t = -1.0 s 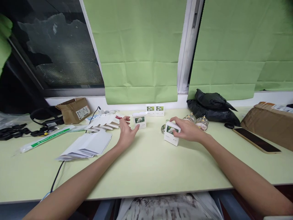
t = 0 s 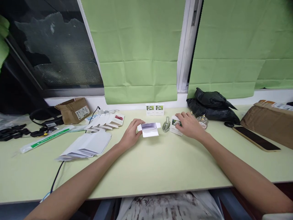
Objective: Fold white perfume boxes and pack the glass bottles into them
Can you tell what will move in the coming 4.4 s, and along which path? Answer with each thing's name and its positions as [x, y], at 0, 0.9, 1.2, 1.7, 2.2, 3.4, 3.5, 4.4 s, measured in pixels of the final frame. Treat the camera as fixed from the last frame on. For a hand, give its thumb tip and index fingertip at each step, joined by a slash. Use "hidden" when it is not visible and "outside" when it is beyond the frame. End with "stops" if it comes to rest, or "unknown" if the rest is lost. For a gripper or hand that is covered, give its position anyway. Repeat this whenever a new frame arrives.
white perfume box with green flower picture: [149, 129] [150, 131] [149, 131] [149, 132] [149, 128] [157, 134] [158, 134] [159, 138]
clear glass perfume bottle: [166, 126] [165, 127] [164, 128] [164, 125] [165, 120] [157, 129] stops
left hand: [140, 131]/[145, 124] [142, 132]/[147, 125] [143, 131]/[147, 125] [144, 131]/[147, 125] [140, 130]/[145, 123] [151, 137]/[153, 132] [154, 138]/[154, 133] [157, 141]/[157, 136]
right hand: [178, 122]/[176, 117] [173, 124]/[163, 117] [171, 124]/[162, 124] [164, 132]/[162, 131] [171, 122]/[172, 112] [166, 131]/[160, 122] [167, 130]/[160, 118] [165, 130]/[161, 124]

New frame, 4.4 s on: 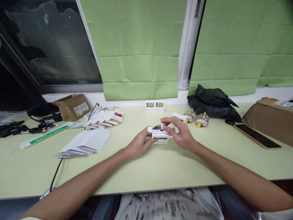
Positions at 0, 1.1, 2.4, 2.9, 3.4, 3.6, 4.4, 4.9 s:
left hand: [157, 139]/[158, 133] [150, 136]/[154, 132] [157, 136]/[156, 131] [154, 136]/[152, 127] [154, 138]/[153, 128] [154, 137]/[152, 127] [153, 135]/[145, 127] [154, 136]/[151, 126]
right hand: [166, 128]/[162, 122] [168, 129]/[166, 130] [161, 136]/[160, 119] [164, 134]/[164, 124] [163, 136]/[165, 132] [163, 137]/[164, 132] [162, 136]/[162, 129] [162, 136]/[166, 120]

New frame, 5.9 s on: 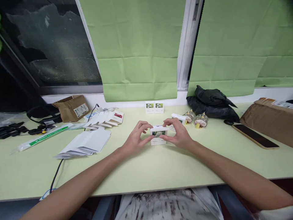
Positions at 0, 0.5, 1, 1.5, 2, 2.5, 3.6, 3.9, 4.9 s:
left hand: [153, 136]/[154, 128] [153, 136]/[154, 127] [158, 141]/[157, 129] [152, 143]/[159, 126] [157, 145]/[158, 133] [158, 147]/[157, 133] [156, 146]/[160, 131] [153, 135]/[159, 130] [155, 135]/[154, 129]
right hand: [161, 136]/[164, 124] [168, 127]/[163, 124] [167, 129]/[160, 124] [165, 131]/[160, 131] [164, 134]/[161, 133] [163, 135]/[160, 134] [160, 134]/[163, 130] [163, 129]/[162, 124] [163, 126]/[164, 128]

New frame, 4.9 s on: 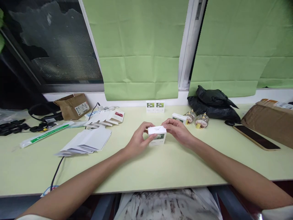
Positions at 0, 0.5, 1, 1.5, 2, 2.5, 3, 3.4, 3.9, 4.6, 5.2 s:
white perfume box with green flower picture: [179, 120] [179, 120] [179, 120] [177, 123] [169, 125] [168, 125] [168, 125] [166, 123] [163, 119] [161, 109] [160, 109]
white perfume box with green flower picture: [157, 136] [158, 136] [157, 136] [148, 126] [152, 125] [153, 125] [153, 125] [153, 123] [151, 119] [151, 109] [150, 109]
left hand: [155, 134]/[155, 128] [153, 134]/[155, 128] [154, 134]/[156, 127] [146, 127]/[145, 118] [148, 129]/[149, 117] [148, 127]/[150, 116] [148, 129]/[146, 125] [149, 130]/[146, 124] [151, 130]/[146, 120] [149, 116]/[147, 110] [151, 118]/[145, 110]
right hand: [164, 126]/[165, 127] [164, 125]/[162, 126] [162, 132]/[161, 130] [175, 118]/[179, 110] [167, 123]/[169, 117] [167, 124]/[168, 120] [167, 127]/[172, 123] [168, 126]/[173, 121] [164, 124]/[168, 119] [161, 115]/[164, 109] [162, 117]/[164, 110]

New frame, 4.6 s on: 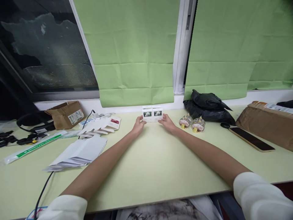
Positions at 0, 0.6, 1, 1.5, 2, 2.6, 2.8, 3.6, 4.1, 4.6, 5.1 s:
white perfume box with red flower picture: [113, 124] [113, 124] [113, 124] [113, 124] [113, 124] [114, 124] [118, 125] [148, 130] [152, 133] stops
left hand: [146, 122]/[144, 116] [148, 124]/[143, 116] [148, 126]/[145, 118] [148, 127]/[147, 126] [148, 137]/[148, 132] [118, 129]/[116, 121] [122, 132]/[119, 126] [149, 138]/[152, 131] [152, 140]/[154, 135] [152, 142]/[154, 133] [151, 140]/[154, 131]
right hand: [158, 120]/[161, 114] [159, 122]/[161, 115] [161, 123]/[160, 117] [159, 125]/[158, 126] [162, 135]/[159, 130] [162, 135]/[160, 130] [162, 135]/[159, 130] [162, 135]/[159, 130] [162, 135]/[159, 130] [162, 135]/[159, 130] [162, 133]/[159, 132]

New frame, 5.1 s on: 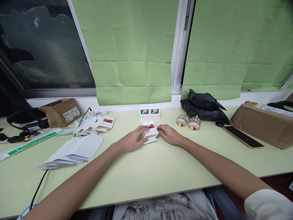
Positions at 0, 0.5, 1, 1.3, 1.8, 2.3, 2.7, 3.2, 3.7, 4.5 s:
left hand: [148, 138]/[151, 129] [146, 135]/[152, 127] [147, 141]/[152, 130] [149, 140]/[152, 129] [146, 137]/[152, 130] [148, 137]/[153, 129] [144, 138]/[151, 128] [142, 138]/[150, 129] [139, 141]/[150, 129] [147, 139]/[150, 130]
right hand: [159, 131]/[156, 131] [158, 132]/[153, 125] [156, 135]/[154, 124] [156, 136]/[153, 125] [157, 134]/[154, 125] [157, 133]/[158, 126] [157, 133]/[153, 126] [157, 136]/[153, 130] [163, 135]/[158, 134] [156, 137]/[151, 138]

